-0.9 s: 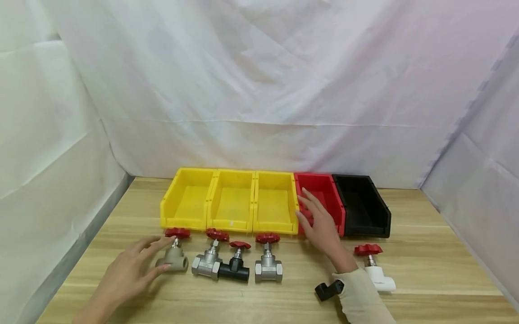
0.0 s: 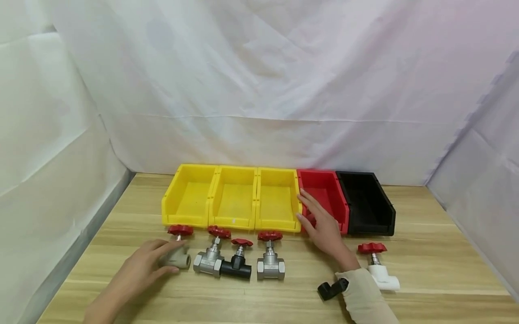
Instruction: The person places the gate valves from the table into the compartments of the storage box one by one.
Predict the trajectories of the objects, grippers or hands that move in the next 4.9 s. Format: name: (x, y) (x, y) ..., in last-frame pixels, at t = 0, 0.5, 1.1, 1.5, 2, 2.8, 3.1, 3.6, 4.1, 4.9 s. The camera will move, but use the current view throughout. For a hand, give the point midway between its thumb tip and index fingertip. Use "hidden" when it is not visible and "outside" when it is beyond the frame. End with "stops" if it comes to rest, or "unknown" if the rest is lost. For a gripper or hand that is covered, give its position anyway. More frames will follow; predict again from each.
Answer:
beige gate valve with red handwheel: (178, 249) (181, 249) (180, 249) (179, 248) (179, 235) (187, 202) (191, 196) (195, 196) stops
left hand: (180, 258) (186, 262) (187, 264) (184, 263) (185, 251) (191, 214) (195, 207) (200, 204) stops

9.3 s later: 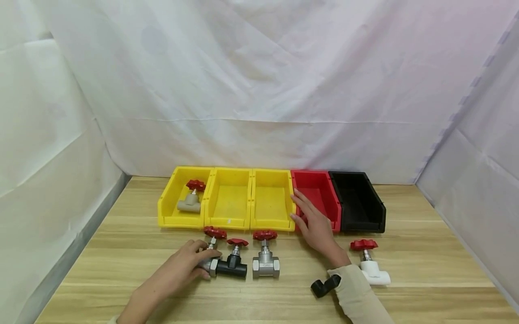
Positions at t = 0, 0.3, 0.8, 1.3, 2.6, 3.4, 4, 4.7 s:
steel gate valve with red handwheel: (209, 253) (210, 253) (210, 253) (210, 252) (210, 249) (218, 226) (226, 206) (232, 198)
left hand: (216, 267) (216, 267) (216, 266) (215, 267) (215, 263) (224, 239) (231, 218) (239, 207)

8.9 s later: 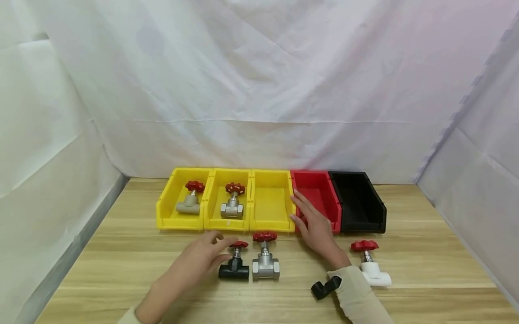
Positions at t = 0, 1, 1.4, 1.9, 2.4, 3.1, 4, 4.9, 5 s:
black gate valve with red handwheel: (235, 263) (236, 262) (235, 262) (235, 262) (235, 261) (232, 254) (246, 229) (262, 207) (264, 204)
left hand: (234, 251) (243, 276) (242, 276) (242, 277) (242, 272) (239, 264) (253, 242) (271, 216) (273, 213)

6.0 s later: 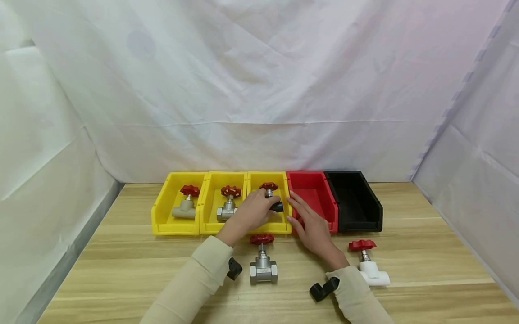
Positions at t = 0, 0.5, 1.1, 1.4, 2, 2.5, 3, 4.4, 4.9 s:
left hand: (279, 207) (278, 212) (275, 212) (275, 211) (276, 211) (271, 212) (255, 214) (251, 218) (251, 217)
right hand: (288, 210) (287, 210) (287, 210) (287, 210) (287, 210) (288, 210) (287, 210) (284, 216) (266, 243)

